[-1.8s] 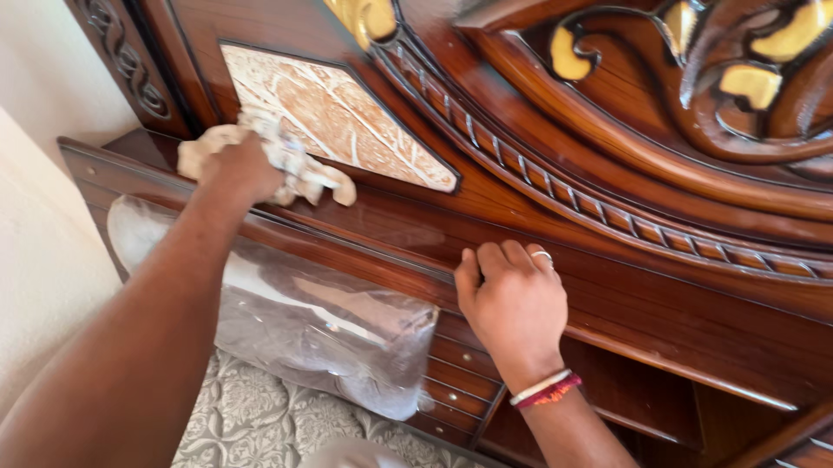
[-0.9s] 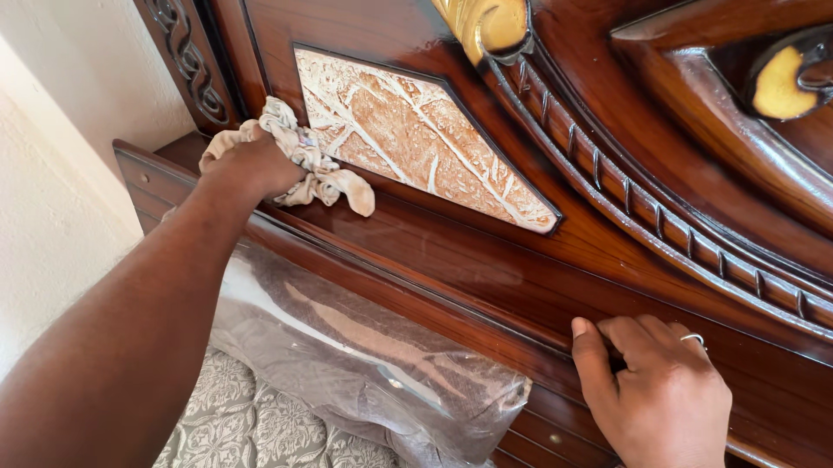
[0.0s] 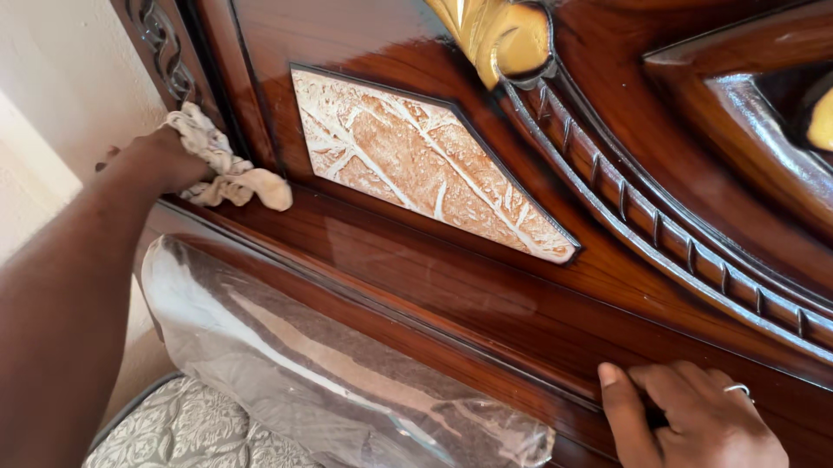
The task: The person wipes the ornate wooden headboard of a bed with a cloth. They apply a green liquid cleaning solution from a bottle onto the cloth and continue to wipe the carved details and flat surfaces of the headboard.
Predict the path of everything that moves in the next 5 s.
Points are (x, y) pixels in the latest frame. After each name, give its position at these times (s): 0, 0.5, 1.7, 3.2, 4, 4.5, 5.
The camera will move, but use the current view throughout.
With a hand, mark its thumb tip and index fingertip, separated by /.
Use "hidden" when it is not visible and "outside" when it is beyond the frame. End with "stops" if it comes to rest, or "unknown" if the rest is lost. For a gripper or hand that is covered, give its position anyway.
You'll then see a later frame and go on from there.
cream cleaning cloth: (215, 160) (210, 159) (210, 152) (207, 166) (318, 216) (480, 306) (694, 404)
left hand: (219, 166)/(182, 141) (202, 163)/(156, 130) (206, 169)/(161, 112) (195, 188)/(173, 162) (332, 246)/(300, 223) (483, 283)/(464, 281) (699, 415)/(639, 385)
right hand: (616, 373)/(637, 395) (620, 373)/(643, 395) (340, 266)/(370, 238) (264, 232)/(315, 193) (367, 234)/(413, 193) (546, 280)/(514, 261) (745, 421)/(699, 359)

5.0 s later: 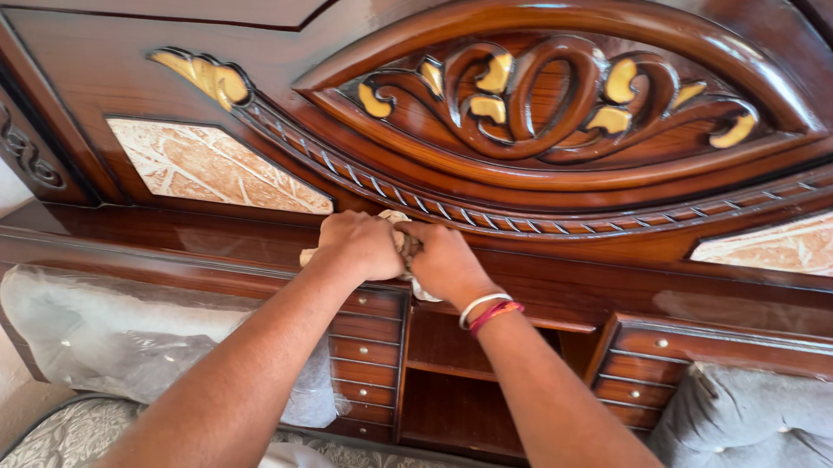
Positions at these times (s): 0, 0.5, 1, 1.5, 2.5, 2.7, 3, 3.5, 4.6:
cream cleaning cloth: (397, 250) (493, 260) (516, 243) (484, 263) (519, 276) (522, 280) (521, 302) (512, 267) (478, 268)
left hand: (397, 254)/(377, 252) (493, 251)/(478, 239) (450, 258)/(465, 217) (427, 227)/(415, 205) (478, 280)/(460, 260) (466, 294)/(473, 286) (473, 296)/(472, 291) (454, 269)/(453, 261) (434, 261)/(430, 261)
right hand: (413, 247)/(396, 225) (509, 228)/(499, 192) (595, 226)/(589, 171) (603, 254)/(591, 211) (506, 278)/(506, 259) (519, 286)/(509, 274) (547, 310)/(531, 302) (495, 266)/(490, 256) (428, 296)/(488, 247)

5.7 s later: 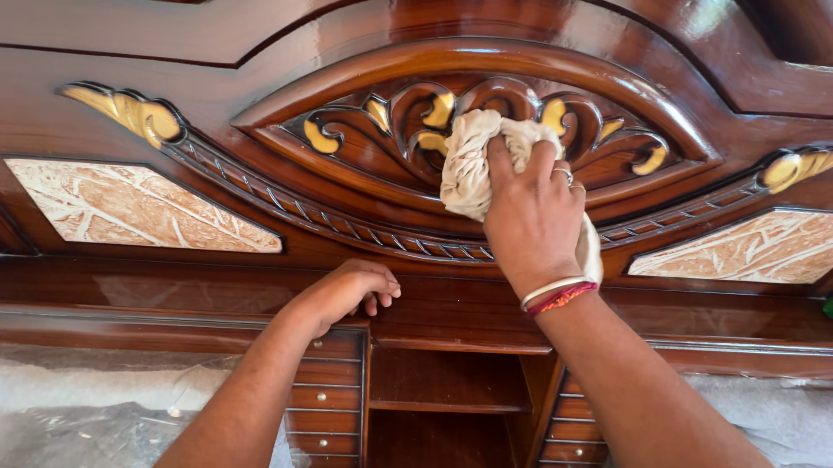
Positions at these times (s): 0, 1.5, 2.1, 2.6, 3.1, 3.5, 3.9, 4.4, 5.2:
cream cleaning cloth: (501, 169) (430, 287) (502, 311) (536, 316) (427, 315) (503, 232) (591, 192) (560, 232) (535, 260)
left hand: (392, 284)/(396, 297) (366, 244)/(372, 257) (382, 252)/(379, 274) (383, 242)/(384, 277) (391, 249)/(387, 280) (381, 243)/(377, 280) (393, 260)/(383, 268) (407, 233)/(402, 174) (390, 256)/(394, 209)
right hand: (511, 184)/(500, 142) (406, 300)/(392, 267) (524, 280)/(520, 267) (534, 298)/(562, 289) (426, 307)/(423, 279) (535, 230)/(583, 153) (614, 195)/(626, 131) (578, 247)/(577, 197) (560, 277)/(548, 236)

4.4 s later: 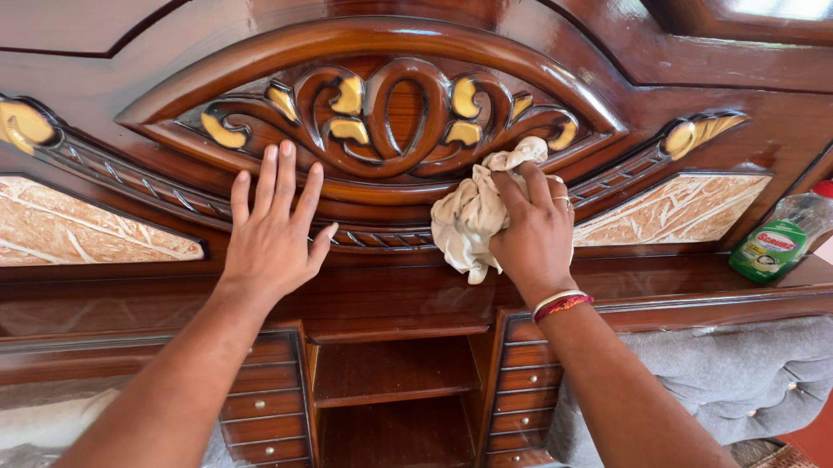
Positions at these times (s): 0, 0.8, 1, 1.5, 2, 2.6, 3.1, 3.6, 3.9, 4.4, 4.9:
cream cleaning cloth: (484, 212) (464, 242) (484, 234) (430, 247) (360, 251) (377, 273) (369, 261) (338, 255) (303, 237) (216, 208) (291, 245)
left hand: (331, 228)/(316, 166) (315, 254)/(313, 204) (305, 250)/(299, 243) (302, 249)/(298, 243) (300, 254)/(296, 239) (303, 255)/(299, 236) (289, 251)/(291, 238) (277, 252)/(282, 222) (219, 232)/(202, 194) (121, 213)/(71, 208) (205, 216)/(169, 178)
right hand: (503, 225)/(495, 176) (489, 257)/(473, 217) (500, 235)/(510, 197) (445, 259)/(431, 217) (372, 265)/(350, 218) (430, 277)/(427, 251) (409, 222)/(403, 202) (306, 255)/(286, 214) (279, 263)/(233, 211) (120, 219)/(103, 168) (239, 234)/(220, 198)

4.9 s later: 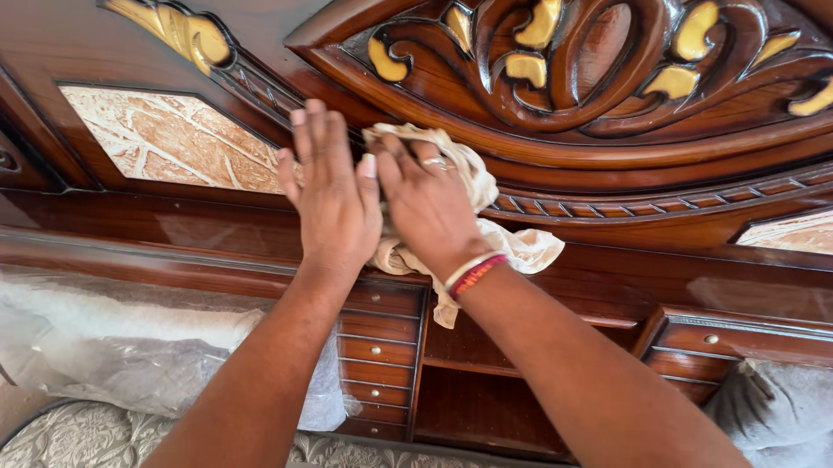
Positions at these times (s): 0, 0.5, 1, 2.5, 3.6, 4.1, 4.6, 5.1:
cream cleaning cloth: (442, 202) (479, 235) (520, 234) (381, 191) (362, 188) (487, 232) (557, 240) (504, 238)
left hand: (363, 159)/(332, 114) (406, 219)/(407, 198) (494, 243)/(497, 214) (373, 207)/(372, 141) (337, 146)/(335, 132) (537, 218)/(514, 198) (615, 235)/(606, 202) (503, 222)/(543, 200)
right hand: (392, 182)/(379, 142) (490, 214)/(482, 183) (572, 255)/(556, 213) (600, 270)/(616, 278) (593, 276)/(622, 283) (596, 280)/(624, 282) (617, 274)/(615, 264) (606, 277)/(626, 277)

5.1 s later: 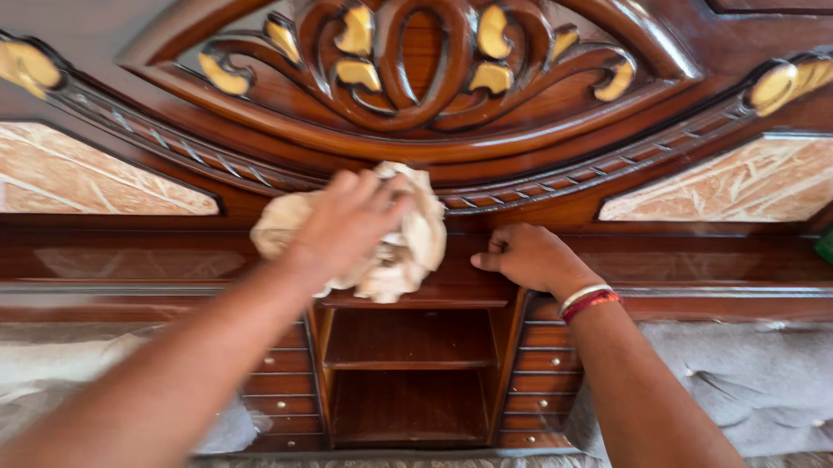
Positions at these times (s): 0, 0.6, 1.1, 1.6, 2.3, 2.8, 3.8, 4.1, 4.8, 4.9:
cream cleaning cloth: (371, 234) (249, 217) (102, 181) (49, 167) (73, 173) (153, 189) (317, 228) (382, 230) (380, 241) (368, 237)
left hand: (371, 219)/(401, 194) (199, 189)/(232, 165) (8, 101)/(19, 87) outside (14, 122)/(7, 75) (154, 182)/(163, 134) (359, 223)/(364, 192) (418, 204)/(427, 189) (394, 215)/(407, 166) (352, 197)/(369, 170)
right hand: (473, 262)/(496, 261) (467, 260)/(493, 264) (467, 257)/(493, 266) (467, 257)/(495, 268) (465, 260)/(494, 268) (470, 257)/(494, 261) (473, 258)/(498, 264) (470, 256)/(493, 258) (405, 244)/(399, 173) (398, 224)/(371, 170)

